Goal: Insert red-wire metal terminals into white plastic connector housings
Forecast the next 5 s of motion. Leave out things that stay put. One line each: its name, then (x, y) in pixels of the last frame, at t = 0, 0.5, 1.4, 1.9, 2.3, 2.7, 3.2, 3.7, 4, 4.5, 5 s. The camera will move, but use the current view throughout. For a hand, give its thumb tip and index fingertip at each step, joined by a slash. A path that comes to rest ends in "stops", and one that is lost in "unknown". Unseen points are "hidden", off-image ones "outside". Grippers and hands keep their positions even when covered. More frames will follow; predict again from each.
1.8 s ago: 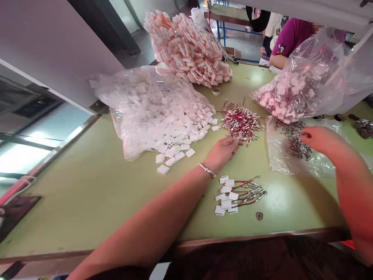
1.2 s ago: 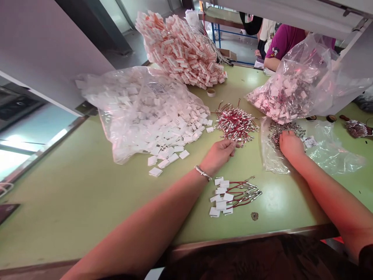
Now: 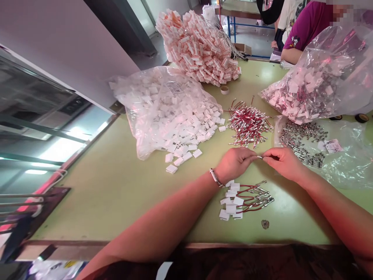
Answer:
red wire with metal ends: hidden hidden (241, 149) (259, 150) (254, 149) (255, 159) (247, 166) (251, 171) stops
red wire with metal ends: hidden hidden hidden hidden hidden hidden hidden hidden (256, 145) (268, 148) (258, 167)
left hand: (257, 157)/(259, 160) (248, 132)/(249, 131) (228, 146)/(234, 149) (256, 142)/(253, 143) (259, 151)/(260, 153) (258, 161)/(258, 162) (236, 136)/(239, 139) (242, 142)/(239, 147) (252, 146)/(249, 151) (263, 153)/(259, 159) (252, 134)/(251, 140)
right hand: (263, 159)/(261, 162) (265, 156)/(262, 158) (293, 143)/(293, 145) (262, 161)/(259, 165) (267, 153)/(261, 153) (264, 162)/(260, 165) (264, 160)/(263, 164) (276, 146)/(275, 153) (273, 145)/(269, 143) (274, 141)/(272, 143) (266, 151)/(265, 155)

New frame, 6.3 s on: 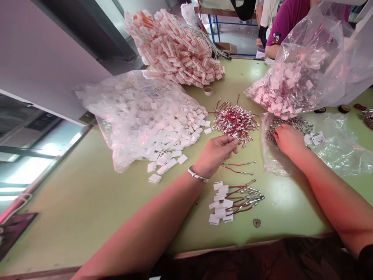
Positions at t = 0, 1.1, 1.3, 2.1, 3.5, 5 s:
red wire with metal ends: (234, 143) (241, 150) (242, 158) (236, 159) stops
red wire with metal ends: hidden hidden hidden (235, 143) (223, 144) (240, 153)
left hand: (240, 141)/(236, 147) (244, 151)/(244, 156) (244, 157)/(244, 160) (235, 142)/(239, 152) (221, 147)/(222, 151) (242, 154)/(241, 155)
right hand: (275, 135)/(277, 136) (252, 151)/(249, 154) (250, 158)/(247, 162) (271, 137)/(270, 138) (278, 130)/(278, 134) (249, 155)/(246, 159)

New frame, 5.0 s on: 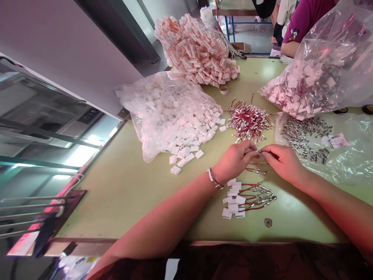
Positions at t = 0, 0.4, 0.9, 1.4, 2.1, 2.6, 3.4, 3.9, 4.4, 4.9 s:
red wire with metal ends: (254, 152) (256, 160) (256, 157) (248, 167) (248, 167) (248, 167) hidden hidden hidden hidden
red wire with metal ends: hidden hidden hidden hidden hidden (238, 145) (239, 157) (243, 159) (245, 156) (242, 157)
white plastic connector housing: hidden hidden hidden hidden hidden hidden hidden hidden (202, 153) (221, 153)
left hand: (257, 152)/(255, 153) (259, 160)/(256, 161) (257, 156)/(248, 165) (255, 143)/(258, 142) (241, 126)/(247, 122) (244, 146)/(244, 149) (240, 157)/(242, 163) (241, 167)/(247, 157) (200, 156)/(203, 155) (221, 157)/(217, 155)
right hand: (263, 154)/(260, 157) (261, 158)/(263, 166) (271, 123)/(276, 129) (286, 115)/(288, 123) (285, 145)/(286, 148) (280, 145)/(279, 146) (249, 159)/(246, 160) (243, 164)/(246, 170) (254, 159)/(250, 161) (248, 161)/(247, 165)

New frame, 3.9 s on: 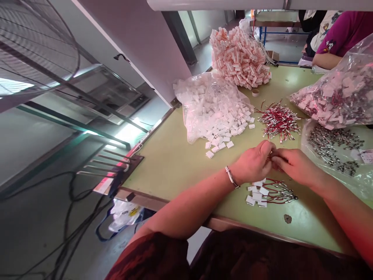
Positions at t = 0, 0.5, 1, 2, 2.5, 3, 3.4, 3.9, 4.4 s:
red wire with metal ends: (272, 154) (272, 153) (270, 153) (269, 163) hidden hidden hidden hidden hidden
white plastic connector housing: hidden (232, 145) (251, 146) (261, 163) (262, 167) (263, 170) (263, 170) (263, 170) hidden
white plastic connector housing: hidden hidden hidden hidden (225, 144) (229, 143) (238, 147) (257, 155) (263, 168)
left hand: (269, 161)/(275, 153) (231, 146)/(232, 146) (252, 149)/(248, 147) (263, 165)/(259, 162) (266, 179)/(262, 178) (227, 145)/(228, 144) (238, 149)/(242, 144) (259, 158)/(259, 155) (261, 169)/(263, 165)
right hand: (272, 158)/(273, 165) (280, 156)/(276, 158) (276, 157)/(273, 161) (266, 168)/(271, 176) (270, 164)/(273, 165) (278, 152)/(277, 156) (274, 158)/(273, 161) (271, 163)/(272, 171) (271, 172)/(275, 180)

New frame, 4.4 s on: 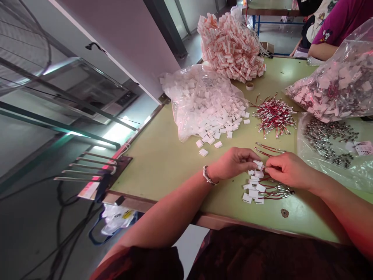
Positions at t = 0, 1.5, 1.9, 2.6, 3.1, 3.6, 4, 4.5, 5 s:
white plastic connector housing: (218, 144) (249, 146) (251, 155) (258, 165) (260, 165) (260, 165) (260, 165) hidden hidden
white plastic connector housing: hidden hidden hidden hidden (230, 132) (236, 138) (252, 151) (260, 164) (260, 165)
left hand: (258, 166)/(259, 162) (252, 151)/(252, 145) (254, 158)/(254, 153) (262, 168)/(260, 163) (229, 136)/(231, 133) (237, 140)/(237, 135) (254, 148)/(253, 148) (264, 159)/(260, 159) (221, 133)/(217, 133)
right hand: (268, 169)/(272, 176) (269, 154)/(268, 157) (268, 157)/(266, 161) (266, 165)/(267, 170) (267, 153)/(269, 155) (271, 151)/(271, 154) (265, 159)/(265, 162) (267, 161)/(266, 164) (267, 156)/(267, 159)

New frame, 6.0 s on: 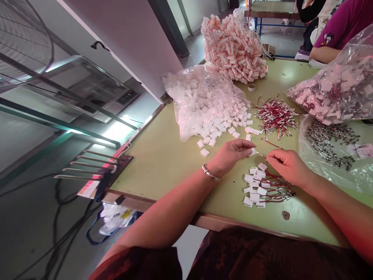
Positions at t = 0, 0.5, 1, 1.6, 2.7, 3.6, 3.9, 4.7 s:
red wire with metal ends: (273, 145) (273, 145) (273, 145) (271, 147) (263, 159) (267, 171) (274, 175) (274, 175)
white plastic connector housing: (253, 151) (259, 160) (261, 166) (262, 166) (262, 166) hidden hidden hidden
white plastic connector housing: (248, 137) (248, 137) (248, 137) (244, 145) (254, 151) (262, 166) stops
left hand: (254, 152)/(255, 148) (261, 161)/(261, 160) (255, 144)/(256, 136) (247, 149)/(246, 144) (254, 149)/(256, 145) (262, 162)/(259, 161) (274, 138)/(278, 141) (277, 134)/(277, 138)
right hand: (267, 159)/(269, 166) (265, 165)/(268, 172) (264, 170)/(268, 178) (278, 149)/(277, 151) (266, 164)/(267, 171) (266, 171)/(268, 178) (297, 148)/(298, 155) (321, 141)/(316, 141)

